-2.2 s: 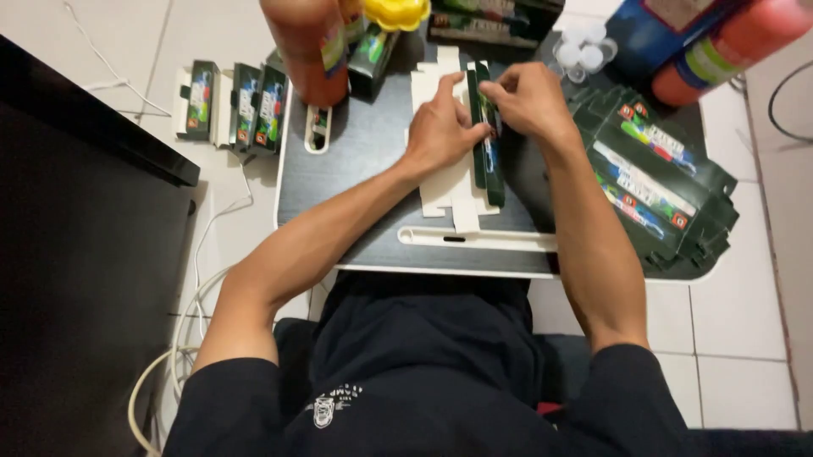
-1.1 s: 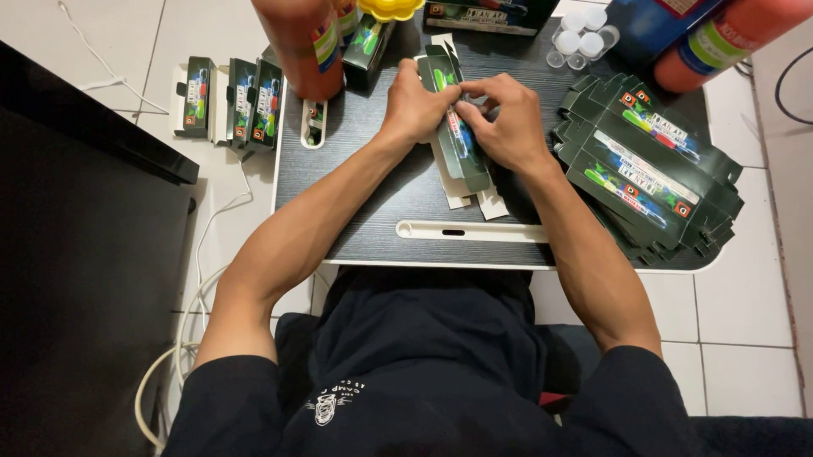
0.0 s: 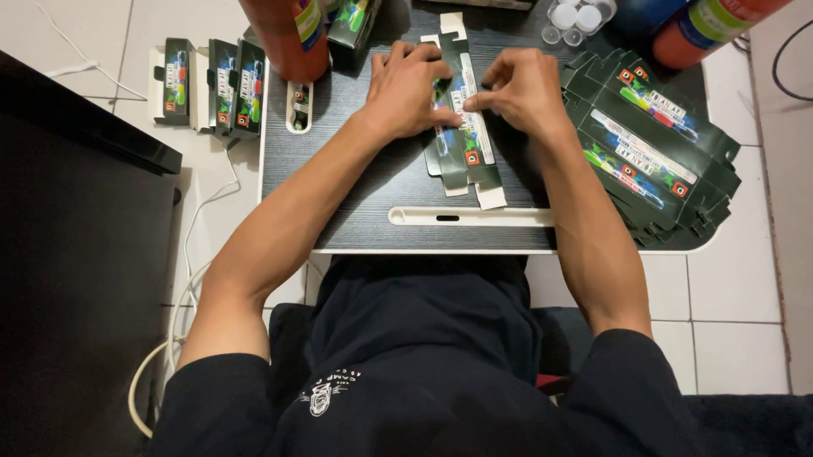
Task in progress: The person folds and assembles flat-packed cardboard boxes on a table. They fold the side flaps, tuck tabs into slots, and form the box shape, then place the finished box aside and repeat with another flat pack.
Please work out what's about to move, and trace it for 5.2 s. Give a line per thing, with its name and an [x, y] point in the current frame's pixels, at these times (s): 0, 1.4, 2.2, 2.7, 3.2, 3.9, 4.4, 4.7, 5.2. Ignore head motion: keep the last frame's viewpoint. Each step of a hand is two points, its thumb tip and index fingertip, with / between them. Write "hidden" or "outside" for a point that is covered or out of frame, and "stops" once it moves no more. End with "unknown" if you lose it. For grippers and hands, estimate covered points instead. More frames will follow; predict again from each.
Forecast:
left hand: [462, 125]/[451, 74] [453, 128]/[448, 76] [456, 129]/[448, 72] [460, 134]/[448, 75] [461, 138]/[447, 78] [462, 137]/[445, 74] [460, 86]/[437, 37] [444, 63]/[426, 17] [445, 42]/[426, 22]
right hand: [462, 107]/[487, 87] [456, 77]/[496, 75] [465, 152]/[512, 149] [473, 140]/[507, 144] [453, 80]/[496, 79] [467, 159]/[514, 156] [461, 100]/[480, 105] [461, 74]/[467, 91] [466, 184]/[466, 63]

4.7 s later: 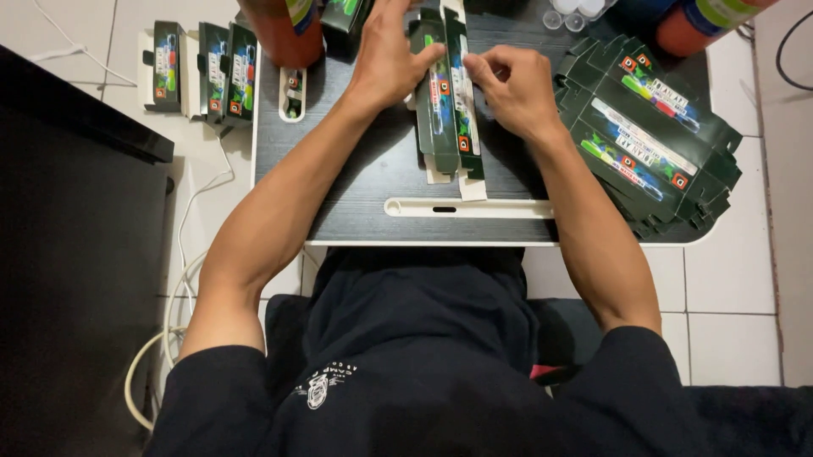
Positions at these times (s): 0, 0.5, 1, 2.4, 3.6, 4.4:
dark green printed cardboard box blank with white inside: [448, 99] [453, 97] [502, 71] [445, 117] [458, 109] [459, 107]
left hand: [444, 45]/outside [445, 23]/[426, 1] [475, 149]/[489, 60] [472, 115]/[463, 90] [474, 133]/[459, 71] [472, 133]/[461, 67]
right hand: [461, 57]/[468, 75] [465, 172]/[467, 44] [570, 28]/[564, 19] [472, 84]/[481, 69] [466, 50]/[504, 48] [467, 84]/[512, 87]

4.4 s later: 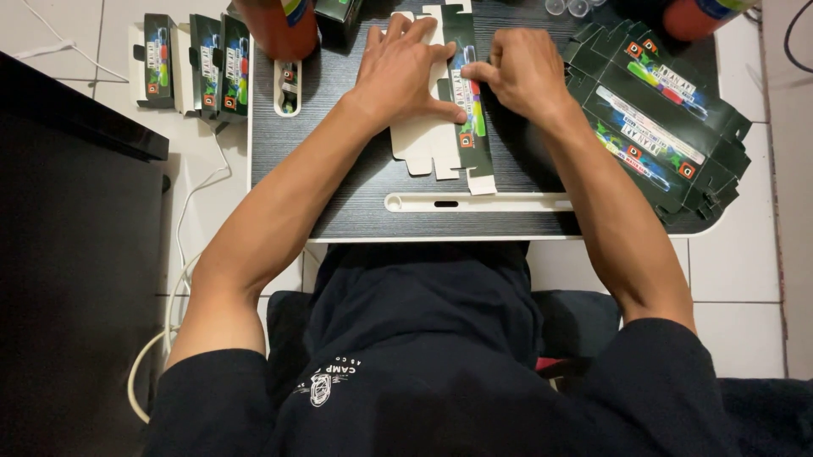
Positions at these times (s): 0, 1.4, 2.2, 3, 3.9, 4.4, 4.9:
left hand: [466, 123]/[453, 54] [463, 122]/[452, 49] [471, 109]/[447, 46] [459, 130]/[442, 52] [462, 132]/[446, 58] [462, 132]/[445, 60] [468, 119]/[442, 38]
right hand: [460, 72]/[506, 74] [465, 111]/[498, 76] [447, 59]/[485, 59] [458, 98]/[501, 91] [468, 115]/[505, 89] [459, 52]/[504, 38] [464, 31]/[503, 64]

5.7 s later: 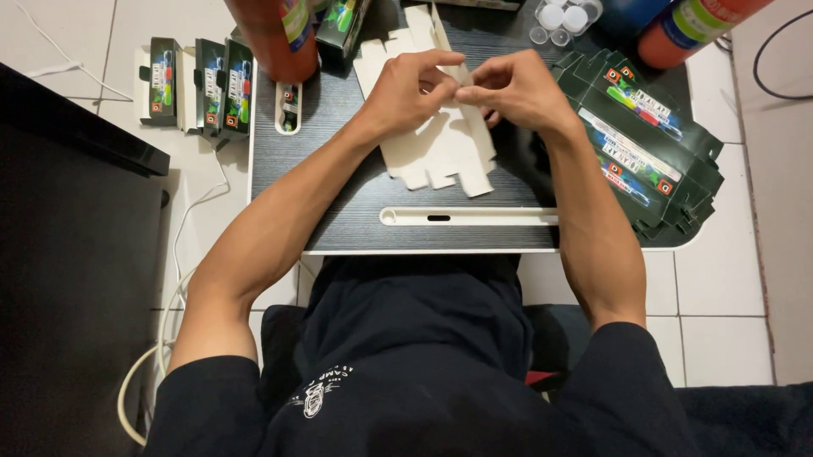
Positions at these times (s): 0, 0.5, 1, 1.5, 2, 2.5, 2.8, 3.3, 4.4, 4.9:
dark green printed cardboard box blank with white inside: [434, 109] [445, 128] [441, 125] [444, 127] [441, 129] [439, 127] [441, 126] [447, 120] [472, 50] [448, 109]
left hand: [450, 86]/[463, 59] [435, 67]/[444, 56] [422, 73]/[442, 53] [443, 78]/[440, 64] [437, 78]/[430, 65] [431, 78]/[417, 86] [427, 86]/[420, 84] [428, 52]/[420, 58] [371, 1]/[395, 29] [420, 76]/[414, 51]
right hand: [456, 96]/[466, 96] [468, 89]/[467, 86] [467, 76]/[454, 65] [463, 74]/[451, 61] [458, 69]/[450, 61] [442, 83]/[438, 79] [461, 79]/[446, 71] [487, 62]/[500, 26] [543, 81]/[538, 80] [493, 90]/[490, 72]

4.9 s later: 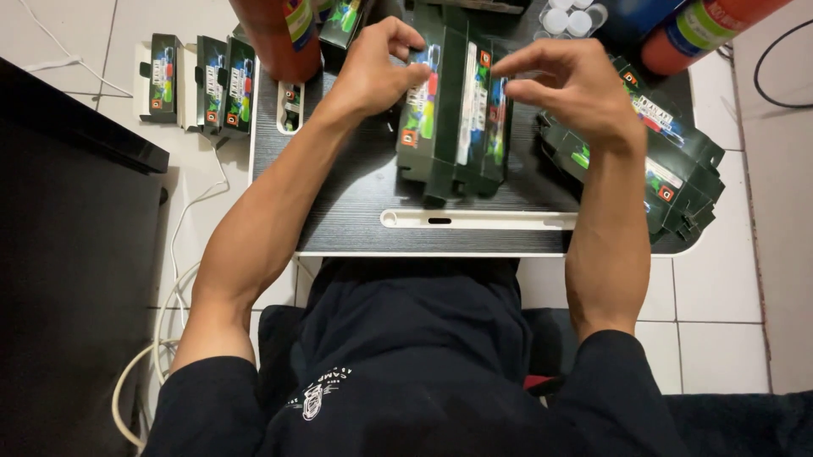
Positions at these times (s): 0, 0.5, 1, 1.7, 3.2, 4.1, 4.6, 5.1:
dark green printed cardboard box blank with white inside: [453, 107] [443, 116] [428, 98] [429, 92] [429, 87] [428, 90] [420, 90] [424, 99]
left hand: [426, 73]/[421, 48] [421, 101]/[395, 27] [475, 172]/[470, 120] [472, 160]/[455, 109] [461, 142]/[413, 118] [433, 162]/[389, 127] [456, 138]/[442, 121] [444, 118]/[447, 90]
right hand: [500, 89]/[497, 70] [459, 123]/[469, 78] [471, 108]/[483, 76] [468, 97]/[495, 80] [473, 121]/[510, 102] [497, 113]/[512, 110] [494, 108]/[502, 107] [472, 103]/[485, 77]

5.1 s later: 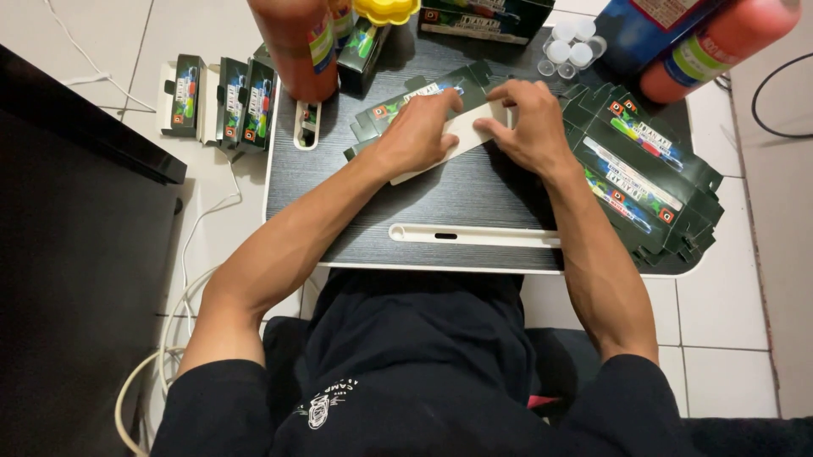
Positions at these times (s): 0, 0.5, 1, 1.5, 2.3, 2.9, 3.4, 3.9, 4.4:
dark green printed cardboard box blank with white inside: [432, 121] [434, 124] [434, 121] [437, 124] [438, 126] [448, 124] [445, 134] stops
left hand: [451, 139]/[454, 113] [458, 164]/[449, 116] [428, 176]/[412, 128] [470, 151]/[423, 124] [469, 174]/[437, 120] [460, 133]/[438, 94] [470, 129]/[436, 91] [455, 171]/[433, 103] [438, 204]/[438, 108]
right hand: [478, 125]/[490, 101] [464, 143]/[485, 99] [489, 136]/[499, 86] [464, 135]/[498, 88] [483, 121]/[501, 92] [477, 93]/[505, 57] [461, 120]/[483, 82] [467, 105]/[501, 81] [473, 92]/[502, 85]

